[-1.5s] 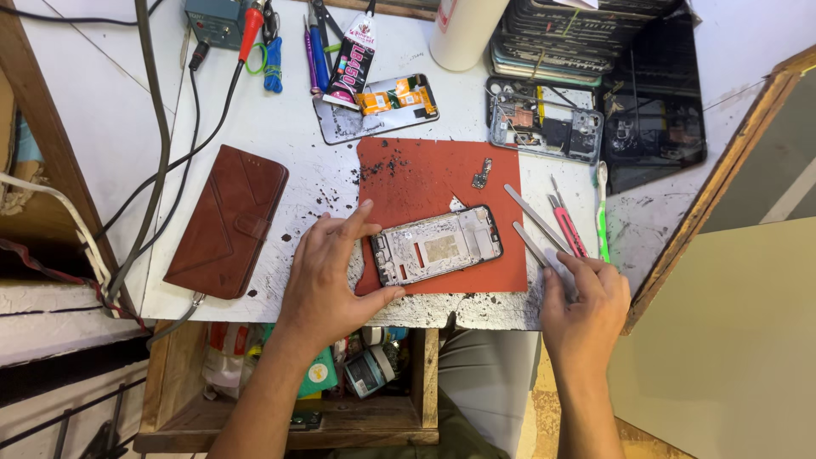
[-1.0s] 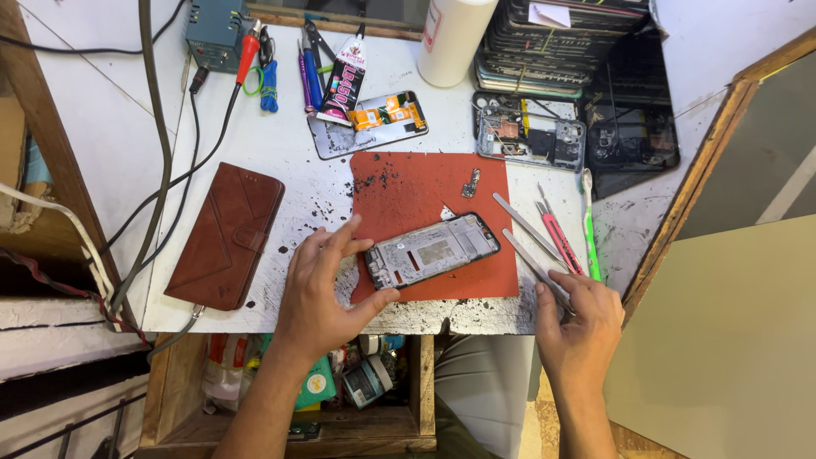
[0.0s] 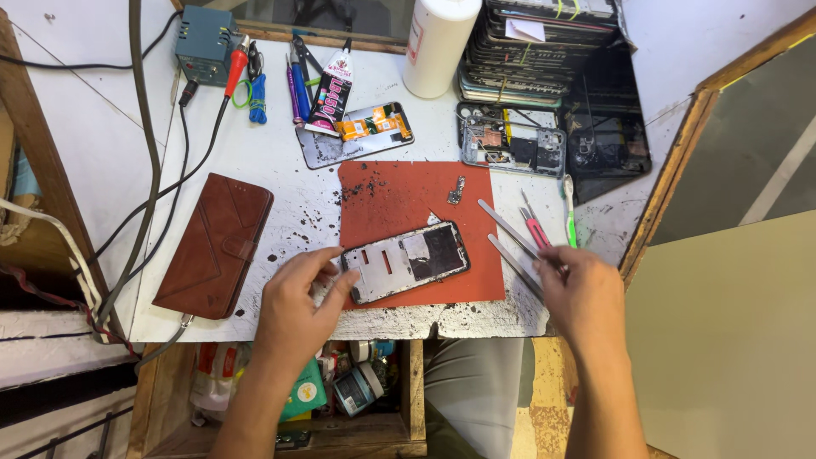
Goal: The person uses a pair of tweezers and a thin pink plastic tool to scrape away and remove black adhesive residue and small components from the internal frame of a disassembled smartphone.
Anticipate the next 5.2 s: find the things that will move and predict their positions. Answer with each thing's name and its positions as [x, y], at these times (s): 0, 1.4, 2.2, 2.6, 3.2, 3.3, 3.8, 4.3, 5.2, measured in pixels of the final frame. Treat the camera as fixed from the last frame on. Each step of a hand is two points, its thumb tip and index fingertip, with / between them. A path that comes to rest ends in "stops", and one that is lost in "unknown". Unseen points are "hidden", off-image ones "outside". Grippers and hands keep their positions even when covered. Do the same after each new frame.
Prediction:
smartphone internal frame: [404, 263] [419, 270] stops
curved-tip metal tweezers: [522, 273] [531, 315] [425, 304] [415, 306] [410, 305] stops
left hand: [358, 276]/[343, 252] [396, 331]/[360, 258] [380, 310]/[344, 269] [360, 294]/[341, 281] stops
right hand: [540, 263]/[546, 253] [511, 313]/[517, 300] [395, 298]/[400, 289] [388, 303]/[394, 298] [382, 301]/[393, 297] stops

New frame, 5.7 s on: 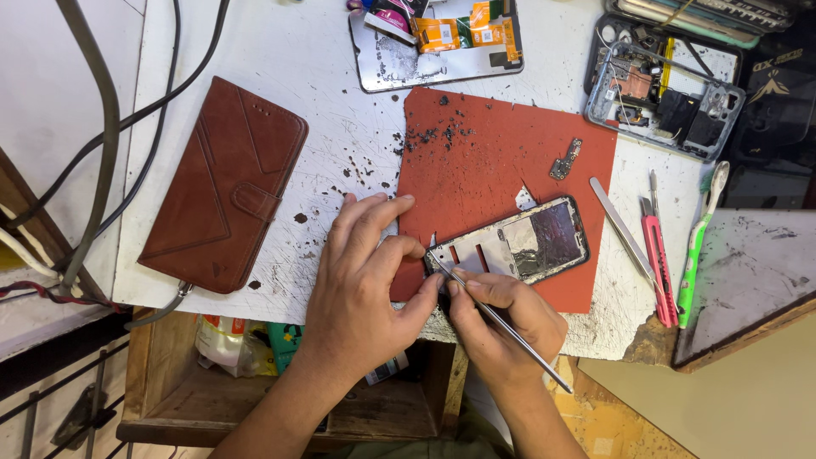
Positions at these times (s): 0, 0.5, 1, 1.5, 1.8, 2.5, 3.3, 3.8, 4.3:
left hand: [432, 280]/[414, 259] [431, 279]/[413, 257] [432, 279]/[413, 258] [431, 271]/[417, 246] [429, 254]/[419, 248] [428, 243]/[416, 236] [399, 248]/[416, 249] stops

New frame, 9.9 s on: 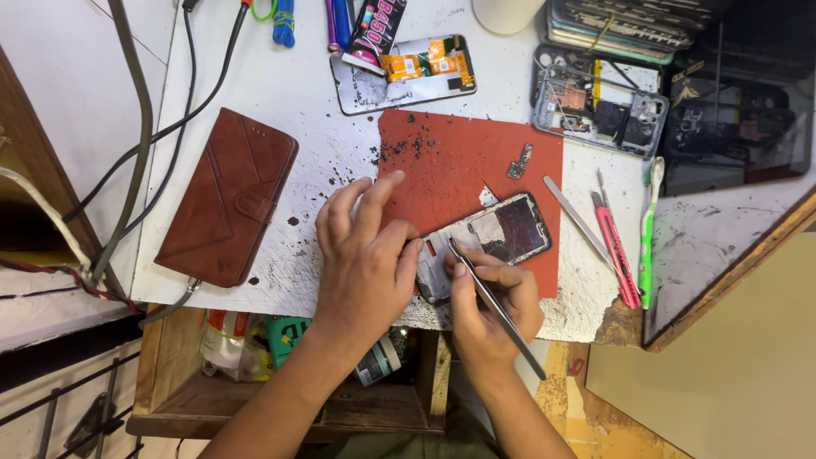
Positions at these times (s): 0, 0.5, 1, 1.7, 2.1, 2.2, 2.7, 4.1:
curved-tip metal tweezers: [496, 307] [490, 303] [511, 306] [498, 315] [479, 306] [478, 306] [477, 306] [496, 304]
left hand: [418, 246]/[407, 241] [427, 238]/[416, 226] [395, 209]/[391, 183] [445, 321]/[407, 232] [438, 312]/[403, 248] [439, 310]/[401, 246] [435, 303]/[399, 246] [410, 247]/[396, 246]
right hand: [462, 269]/[480, 276] [456, 261]/[474, 268] [479, 272]/[498, 270] [454, 280]/[471, 283] [433, 272]/[447, 272] [432, 273]/[447, 271] [430, 271]/[445, 271] [454, 264]/[465, 267]

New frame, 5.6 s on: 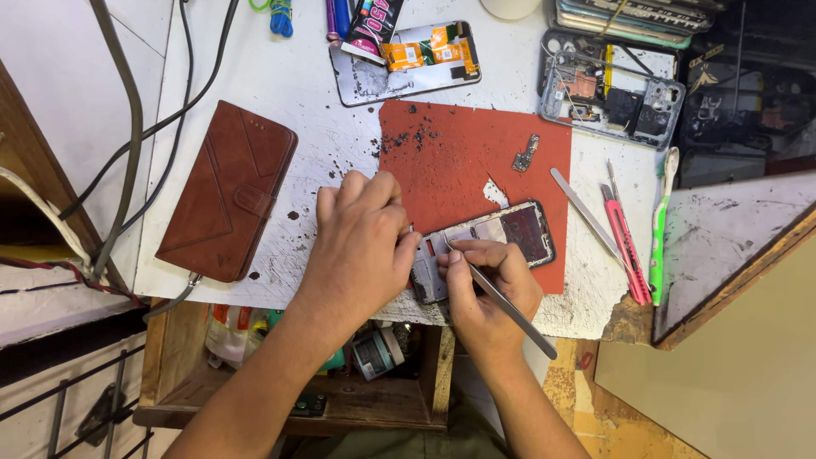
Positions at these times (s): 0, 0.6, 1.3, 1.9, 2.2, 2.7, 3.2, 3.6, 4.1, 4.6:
curved-tip metal tweezers: [500, 298] [501, 295] [504, 294] [511, 290] [508, 289] [505, 289] [513, 290] [502, 290] [501, 293] [483, 285]
left hand: [415, 239]/[400, 238] [429, 239]/[405, 238] [422, 235]/[403, 230] [408, 231]/[404, 229] [416, 237]/[410, 235] [428, 230]/[411, 234] [437, 244]/[433, 238] [438, 256]/[443, 249] [434, 222]/[428, 219] [408, 242]/[401, 214]
right hand: [457, 254]/[467, 260] [460, 256]/[470, 262] [462, 250]/[471, 258] [472, 250]/[480, 255] [469, 248]/[477, 256] [467, 249]/[476, 256] [475, 253]/[483, 259] [480, 252]/[490, 258] [477, 257]/[483, 260] [443, 263]/[459, 264]

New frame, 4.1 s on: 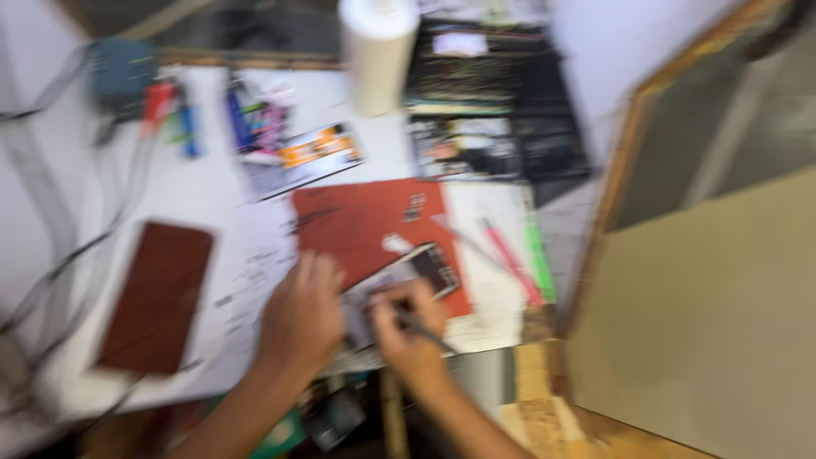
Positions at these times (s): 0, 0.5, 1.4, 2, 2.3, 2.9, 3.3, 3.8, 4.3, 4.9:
curved-tip metal tweezers: [416, 326] [390, 324] [381, 328] [389, 329] [389, 327] [401, 332] [420, 320] [482, 275] [476, 279] [476, 279]
pink plastic cutter: [513, 263] [513, 263] [513, 263] [513, 263] [513, 263] [513, 263] [513, 263] [513, 263] [505, 238] [517, 228]
left hand: [335, 278]/[330, 277] [316, 301]/[305, 278] [327, 320]/[308, 298] [325, 319]/[308, 299] [326, 319]/[309, 299] [326, 318]/[309, 294] [303, 296]/[301, 298] [285, 288]/[290, 300] [269, 291]/[281, 294] [266, 292]/[280, 295]
right hand: [381, 299]/[387, 300] [353, 312]/[366, 309] [344, 306]/[360, 310] [351, 301]/[365, 306] [353, 299]/[368, 306] [368, 301]/[380, 306] [394, 298]/[407, 292] [467, 294]/[507, 295] [491, 241]/[505, 233] [509, 215]/[515, 219]

